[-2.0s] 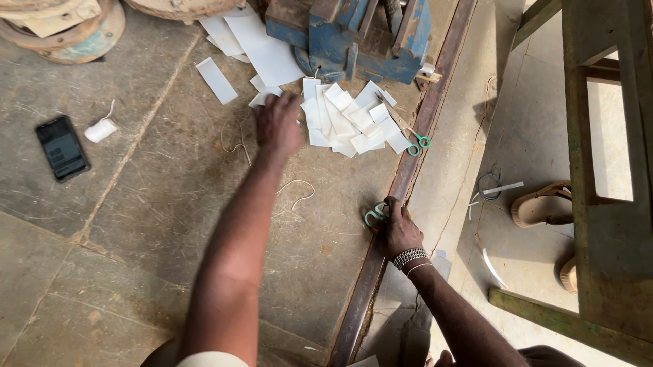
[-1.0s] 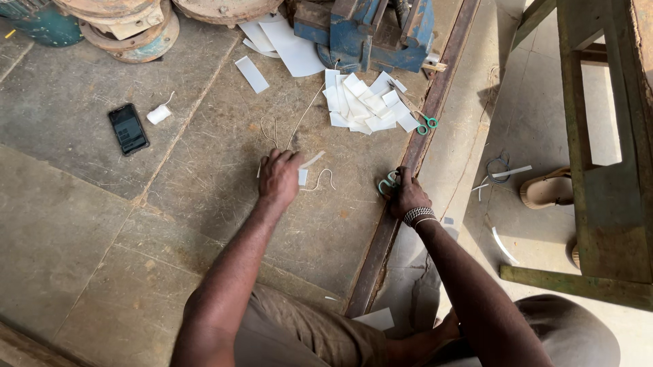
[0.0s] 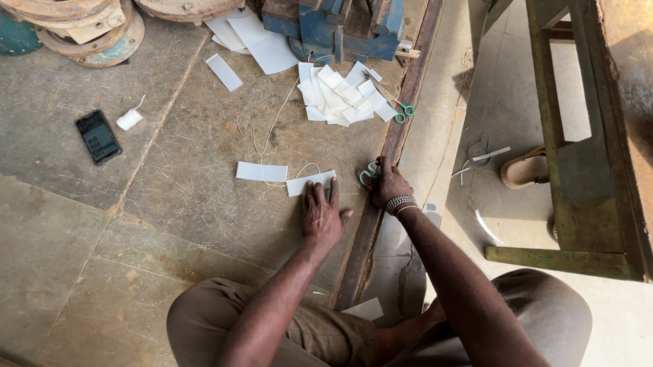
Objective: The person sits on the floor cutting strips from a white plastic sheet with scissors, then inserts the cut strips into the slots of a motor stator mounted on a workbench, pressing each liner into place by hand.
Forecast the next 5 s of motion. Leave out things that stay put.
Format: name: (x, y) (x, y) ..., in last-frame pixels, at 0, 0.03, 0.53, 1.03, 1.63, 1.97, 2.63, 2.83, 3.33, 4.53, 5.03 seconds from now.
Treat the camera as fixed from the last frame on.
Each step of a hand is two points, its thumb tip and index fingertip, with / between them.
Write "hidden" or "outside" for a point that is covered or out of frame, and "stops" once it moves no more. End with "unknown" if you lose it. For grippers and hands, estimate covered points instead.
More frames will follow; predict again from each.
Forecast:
pale teal-handled scissors: (370, 173) (370, 173) (371, 174) (371, 175) (351, 169) (354, 167) (359, 164) (355, 154) (370, 177) stops
white plastic strip: (311, 182) (311, 182) (317, 178) (324, 170) (323, 172) (327, 178) (328, 177) (328, 175) (326, 173) stops
left hand: (353, 212)/(331, 179) (355, 211)/(332, 178) (361, 220)/(332, 192) (365, 206)/(347, 178) (364, 215)/(349, 185) (368, 221)/(354, 190) (369, 219)/(353, 187) (365, 218)/(352, 187) (325, 184)/(303, 185) (357, 210)/(340, 179) (361, 209)/(345, 179)
right hand: (368, 190)/(379, 156) (369, 191)/(379, 156) (367, 187)/(377, 156) (366, 187)/(378, 155) (352, 183)/(350, 153) (359, 184)/(355, 155) (362, 185)/(361, 154) (357, 168)/(359, 143) (367, 191)/(378, 164) stops

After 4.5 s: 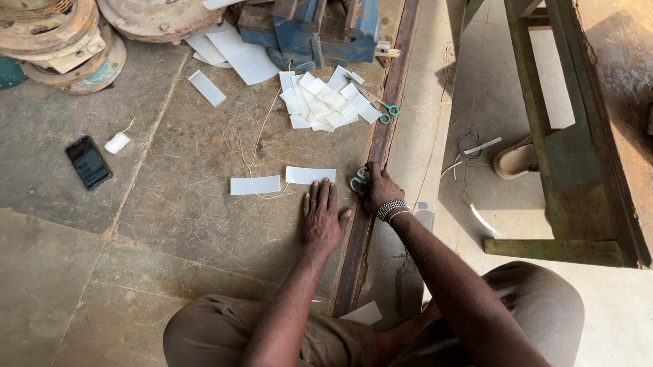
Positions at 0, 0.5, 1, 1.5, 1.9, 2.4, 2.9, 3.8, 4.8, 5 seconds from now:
pale teal-handled scissors: (361, 179) (363, 179) (364, 180) (344, 167) (344, 175) (348, 161) (349, 158) (364, 184) stops
white plastic strip: (310, 175) (310, 176) (312, 175) (311, 177) (311, 179) (313, 177) (313, 178) (319, 133) stops
white plastic strip: (255, 186) (255, 186) (255, 186) (255, 186) (255, 186) (255, 186) (255, 186) (254, 174) (303, 185) (303, 185)
left hand: (351, 211)/(331, 182) (354, 210)/(336, 181) (356, 209)/(339, 182) (355, 215)/(341, 183) (359, 218)/(345, 189) (361, 212)/(346, 184) (361, 214)/(346, 188) (304, 163)/(269, 151) (352, 216)/(330, 188) (353, 216)/(331, 188)
right hand: (360, 194)/(368, 163) (360, 192)/(369, 160) (362, 193)/(369, 159) (340, 180)/(341, 149) (348, 189)/(342, 160) (342, 173)/(342, 143) (351, 171)/(350, 142) (360, 196)/(369, 166) stops

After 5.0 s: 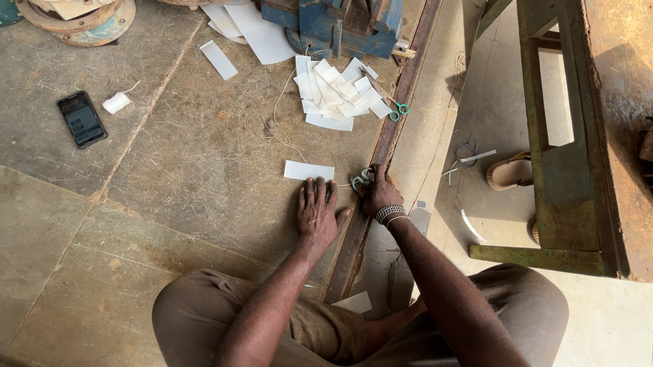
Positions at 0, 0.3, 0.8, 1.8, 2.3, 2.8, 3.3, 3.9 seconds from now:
pale teal-handled scissors: (363, 180) (364, 181) (338, 171) (344, 177) (346, 156) (355, 175) stops
white plastic strip: (309, 171) (311, 172) (309, 171) (309, 173) (311, 167) (320, 164) (307, 166) (312, 164)
left hand: (349, 210)/(331, 180) (349, 211)/(334, 181) (352, 212)/(339, 185) (355, 220)/(342, 190) (343, 217)/(332, 188) (313, 169)/(310, 154) (342, 196)/(324, 173) (349, 204)/(333, 173)
right hand: (358, 192)/(371, 163) (359, 194)/(371, 161) (338, 180)/(338, 151) (346, 190)/(343, 160) (340, 164)/(348, 135) (350, 187)/(359, 161) stops

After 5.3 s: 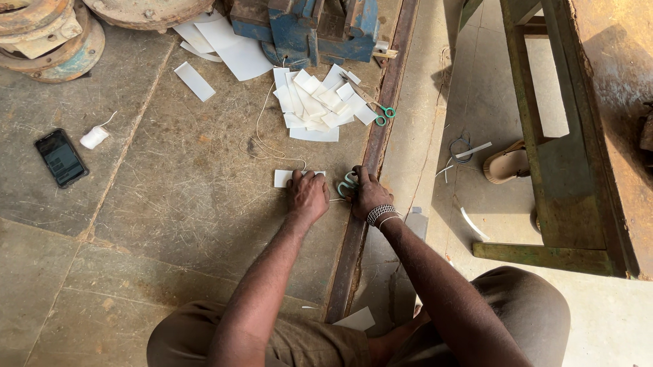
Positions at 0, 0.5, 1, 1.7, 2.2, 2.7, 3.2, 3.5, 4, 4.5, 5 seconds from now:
pale teal-handled scissors: (348, 185) (347, 183) (347, 182) (330, 173) (337, 165) (334, 172) (359, 179) (356, 183) (357, 186) (355, 173) (353, 173)
white plastic strip: (299, 177) (299, 178) (300, 176) (300, 176) (308, 181) (305, 177) (303, 156) (316, 128) stops
white plastic strip: (195, 82) (195, 82) (195, 82) (195, 82) (195, 82) (195, 82) (195, 82) (195, 82) (183, 104) (223, 170) (254, 159)
left hand: (326, 187)/(322, 180) (326, 196)/(317, 183) (335, 208)/(321, 184) (340, 213)/(331, 190) (348, 219)/(335, 192) (346, 216)/(334, 190) (338, 187)/(330, 165) (329, 144)/(327, 134) (229, 122)/(200, 105) (235, 183)/(240, 163) (265, 165)/(262, 159)
right hand: (345, 199)/(353, 167) (345, 198)/(354, 167) (345, 197)/(354, 164) (328, 186)/(329, 154) (339, 180)/(339, 149) (334, 181)/(334, 151) (353, 188)/(366, 161) (355, 196)/(363, 167) (354, 199)/(364, 171) (348, 186)/(360, 155) (348, 188)/(359, 157)

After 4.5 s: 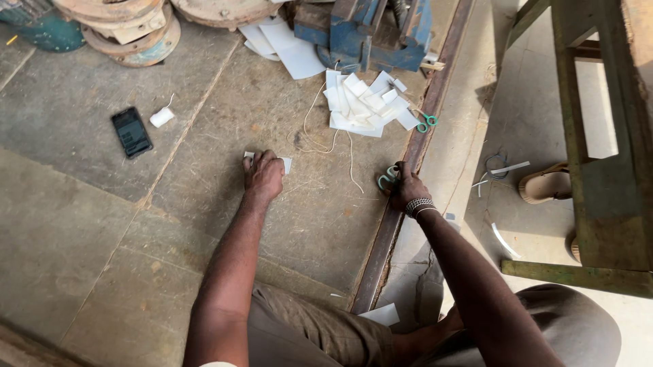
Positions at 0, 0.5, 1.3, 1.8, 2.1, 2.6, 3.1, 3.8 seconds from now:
pale teal-handled scissors: (390, 178) (387, 179) (386, 180) (387, 180) (382, 174) (360, 181) (364, 164) (359, 160)
white plastic strip: (267, 161) (297, 155) (329, 177) (329, 181) stops
left hand: (275, 176)/(283, 157) (305, 162)/(303, 156) (358, 227)/(344, 191) (367, 217)/(352, 188) (367, 219)/(353, 186) (372, 226)/(358, 194) stops
right hand: (382, 190)/(396, 162) (381, 192)/(395, 164) (380, 193)/(394, 163) (381, 191)/(394, 162) (373, 186)/(382, 155) (361, 196)/(358, 167) (356, 174)/(359, 146) (355, 173)/(359, 143)

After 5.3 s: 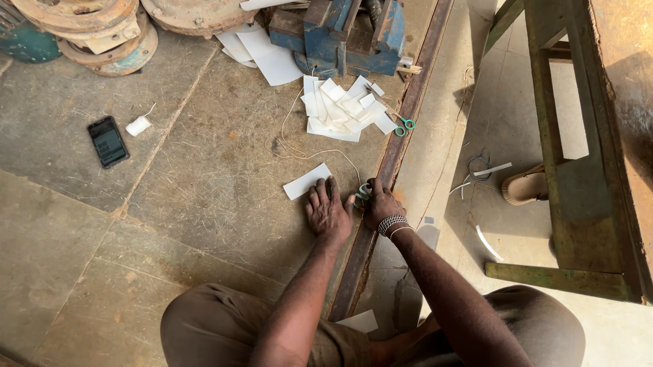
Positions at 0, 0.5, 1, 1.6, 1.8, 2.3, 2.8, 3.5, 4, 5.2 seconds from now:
pale teal-handled scissors: (364, 195) (364, 197) (366, 196) (344, 176) (347, 180) (351, 170) (351, 160) (298, 148) (258, 112) (258, 112)
white plastic strip: (307, 181) (309, 177) (311, 178) (316, 178) (319, 181) (321, 176) (321, 178) (300, 205) (310, 208) (299, 223)
left hand: (353, 196)/(328, 176) (353, 206)/(330, 181) (352, 211)/(335, 183) (351, 226)/(341, 188) (358, 235)/(344, 193) (359, 238)/(345, 186) (353, 240)/(344, 188) (326, 221)/(321, 201) (330, 216)/(324, 193) (309, 209)/(286, 174)
right hand: (357, 207)/(369, 181) (362, 211)/(371, 182) (365, 210)/(373, 182) (347, 189)/(345, 161) (351, 196)/(351, 166) (351, 178)/(352, 150) (351, 176)/(356, 148) (306, 155)/(301, 120) (332, 206)/(327, 173) (327, 309)/(321, 291)

